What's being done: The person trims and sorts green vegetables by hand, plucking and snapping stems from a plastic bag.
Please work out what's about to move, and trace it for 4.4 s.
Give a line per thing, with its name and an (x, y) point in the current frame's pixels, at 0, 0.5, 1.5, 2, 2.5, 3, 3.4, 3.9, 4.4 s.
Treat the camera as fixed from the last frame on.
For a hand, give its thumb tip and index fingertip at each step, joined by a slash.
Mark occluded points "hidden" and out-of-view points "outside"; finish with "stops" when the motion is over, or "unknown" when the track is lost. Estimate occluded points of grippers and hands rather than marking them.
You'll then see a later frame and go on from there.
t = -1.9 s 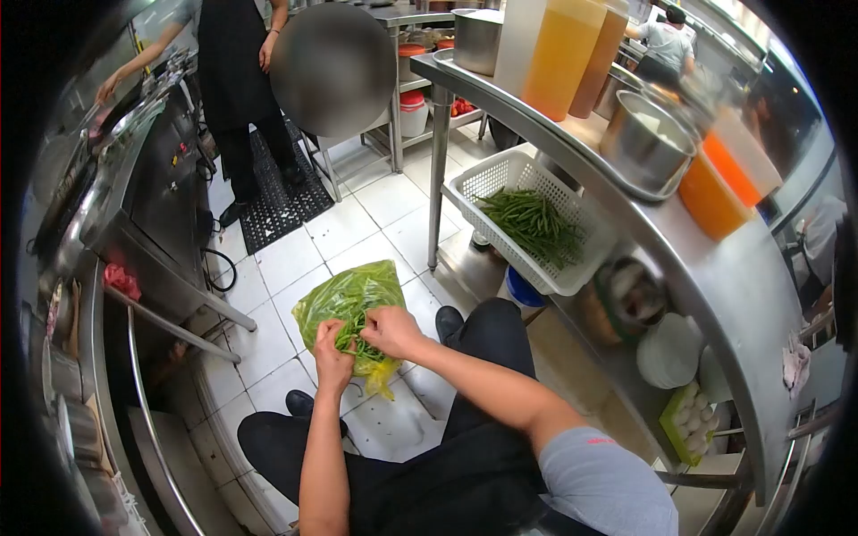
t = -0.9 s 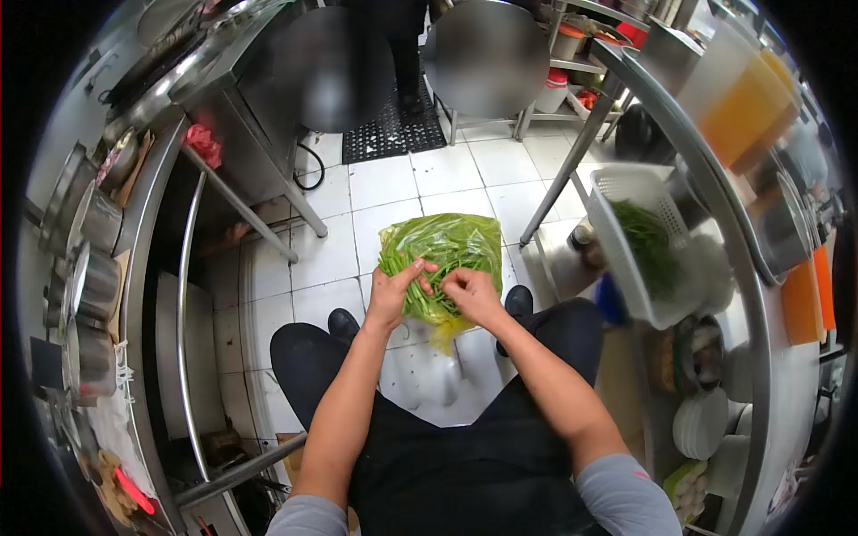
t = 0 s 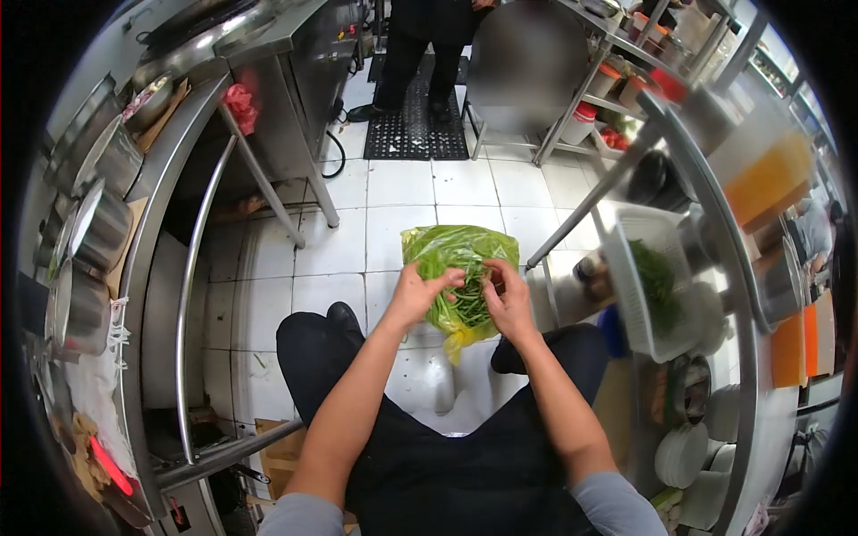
bunch of green bean stems: (430, 279) (438, 288) (424, 286) (414, 274) (445, 288) (419, 287) (412, 277) (408, 273) (410, 283)
left hand: (454, 269)/(455, 267) (457, 293)/(457, 287) (445, 273)/(450, 275) (430, 260)/(434, 263) (463, 293)/(459, 280) (440, 275)/(440, 276) (432, 263)/(433, 263) (420, 256)/(423, 265) (427, 265)/(424, 271)
right hand: (484, 282)/(485, 269) (485, 288)/(482, 281) (460, 302)/(457, 302) (469, 290)/(465, 279) (478, 289)/(477, 286) (481, 284)/(481, 274) (462, 296)/(460, 298) stops

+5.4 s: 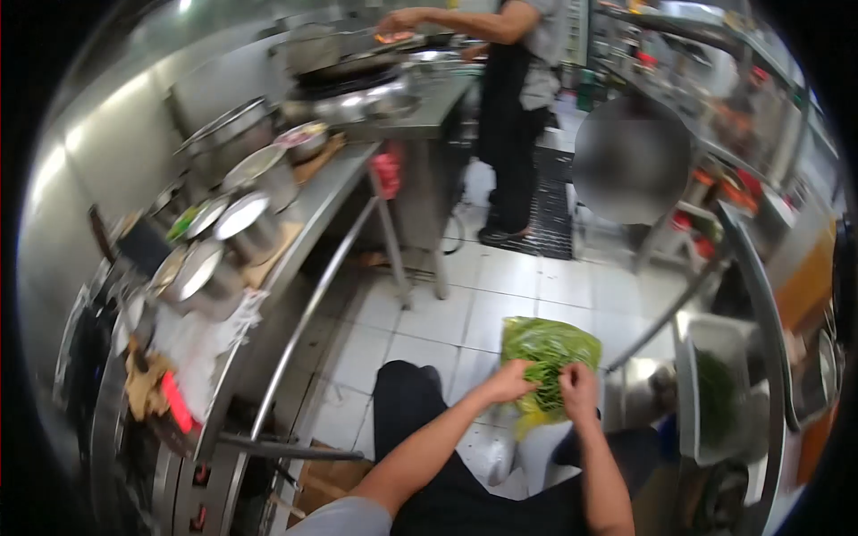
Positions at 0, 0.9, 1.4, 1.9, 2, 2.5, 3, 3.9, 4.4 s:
bunch of green bean stems: (532, 377) (514, 365) (491, 342) (526, 366) (534, 371) (506, 346) (510, 350) (529, 367) (523, 373)
left hand: (538, 384)/(537, 378) (531, 360)/(532, 359) (499, 323)/(502, 332) (537, 370)/(536, 359) (541, 378)/(542, 365) (527, 340)/(525, 338) (529, 343)/(530, 345) (545, 370)/(548, 359) (535, 377)/(535, 371)
right hand: (563, 373)/(565, 375) (535, 385)/(537, 391) (531, 377)/(535, 377) (556, 377)/(560, 379) (557, 379)/(561, 381) (554, 375)/(555, 370) (553, 375)/(547, 378) (564, 371)/(568, 368) (559, 371)/(562, 372)

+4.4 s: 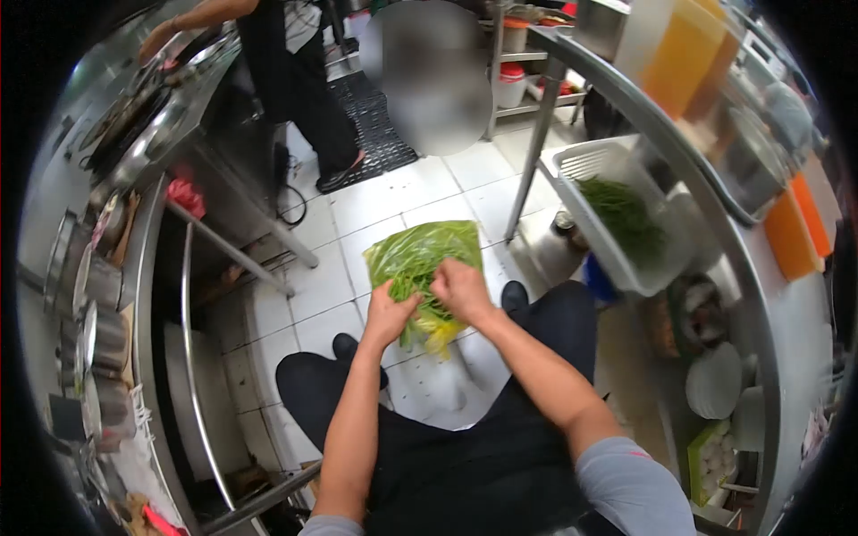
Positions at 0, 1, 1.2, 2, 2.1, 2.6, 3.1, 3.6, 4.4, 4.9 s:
bunch of green bean stems: (401, 300) (352, 294) (344, 293) (382, 295) (375, 296) (407, 294) (407, 301) (387, 300) (387, 294) (408, 298)
left hand: (415, 297)/(413, 292) (352, 272)/(355, 270) (340, 270)/(344, 269) (395, 276)/(392, 274) (384, 275)/(383, 275) (418, 288)/(412, 274) (423, 304)/(422, 294) (401, 285)/(399, 283) (403, 284)/(398, 279) (423, 305)/(421, 290)
right hand: (437, 278)/(441, 276) (436, 280)/(436, 275) (415, 298)/(421, 295) (413, 302)/(426, 302) (407, 302)/(419, 301) (445, 282)/(450, 283) (445, 281)/(448, 281) (425, 312)/(425, 311) (437, 275)/(446, 276) (435, 290)/(436, 286)

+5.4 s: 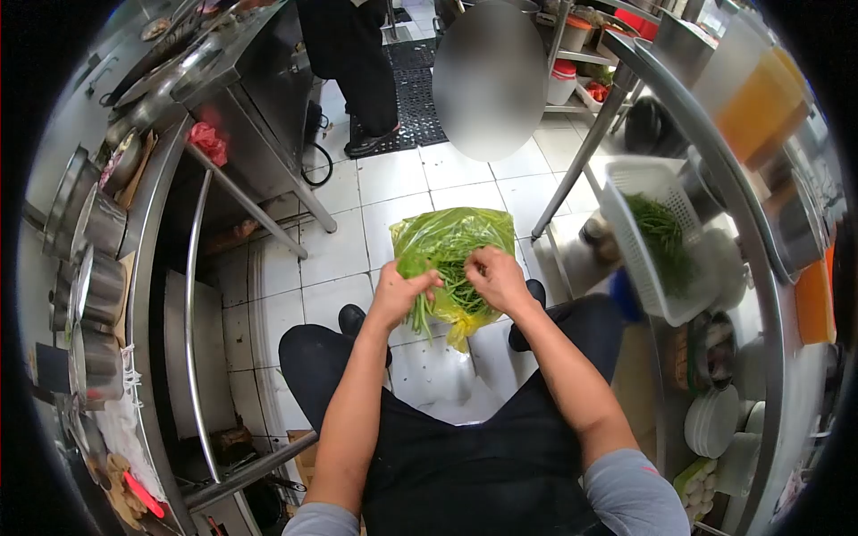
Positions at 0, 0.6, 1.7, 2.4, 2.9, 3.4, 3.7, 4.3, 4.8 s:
bunch of green bean stems: (413, 285) (394, 272) (416, 286) (443, 280) (413, 283) (415, 280) (423, 274) (453, 278) (412, 284)
left hand: (436, 275)/(435, 272) (405, 251)/(408, 255) (430, 267)/(429, 266) (457, 284)/(452, 275) (427, 263)/(429, 257) (431, 261)/(431, 262) (428, 258)/(428, 247) (461, 281)/(459, 258) (429, 264)/(433, 265)
right hand: (468, 268)/(472, 266) (459, 280)/(454, 287) (467, 266)/(468, 262) (468, 269)/(470, 268) (449, 283)/(443, 285) (468, 272)/(467, 273) (460, 266)/(454, 260) (485, 271)/(480, 262) (478, 260)/(478, 257)

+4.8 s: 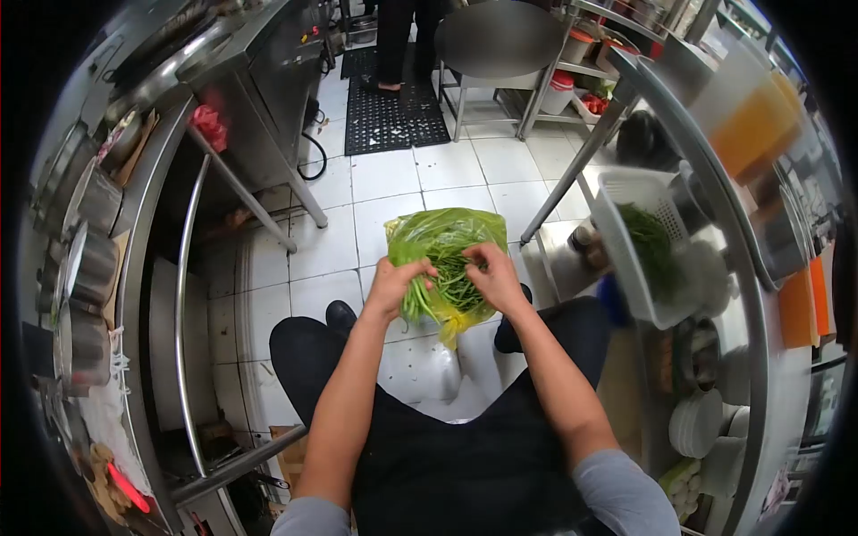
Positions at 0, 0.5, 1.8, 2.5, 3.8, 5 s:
bunch of green bean stems: (408, 280) (400, 275) (433, 284) (401, 282) (398, 273) (422, 287)
left hand: (426, 261)/(429, 262) (415, 253)/(419, 253) (448, 288)/(445, 275) (411, 261)/(415, 262) (412, 252)/(412, 259) (434, 292)/(435, 287)
right hand: (473, 259)/(473, 256) (455, 278)/(454, 281) (454, 282)/(463, 278) (445, 274)/(442, 263) (469, 266)/(469, 260) (442, 292)/(448, 288)

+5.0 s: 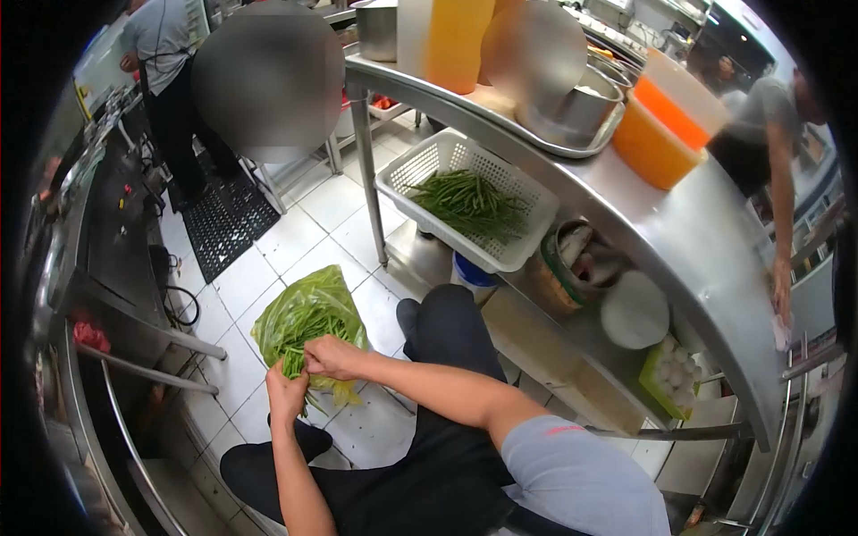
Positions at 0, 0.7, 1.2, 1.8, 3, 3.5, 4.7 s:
bunch of green bean stems: (292, 373) (273, 379) (276, 367) (294, 371) (258, 377) (294, 356) (272, 372)
left hand: (304, 371)/(302, 366) (277, 358)/(281, 355) (289, 355)/(287, 352) (306, 363)/(302, 363) (255, 356)/(261, 357) (302, 354)/(291, 343) (270, 349)/(264, 350)
right hand: (309, 366)/(314, 360) (309, 357)/(311, 359) (338, 358)/(333, 351) (308, 350)/(309, 341) (312, 353)/(309, 343) (317, 353)/(320, 350) (309, 357)/(312, 356)

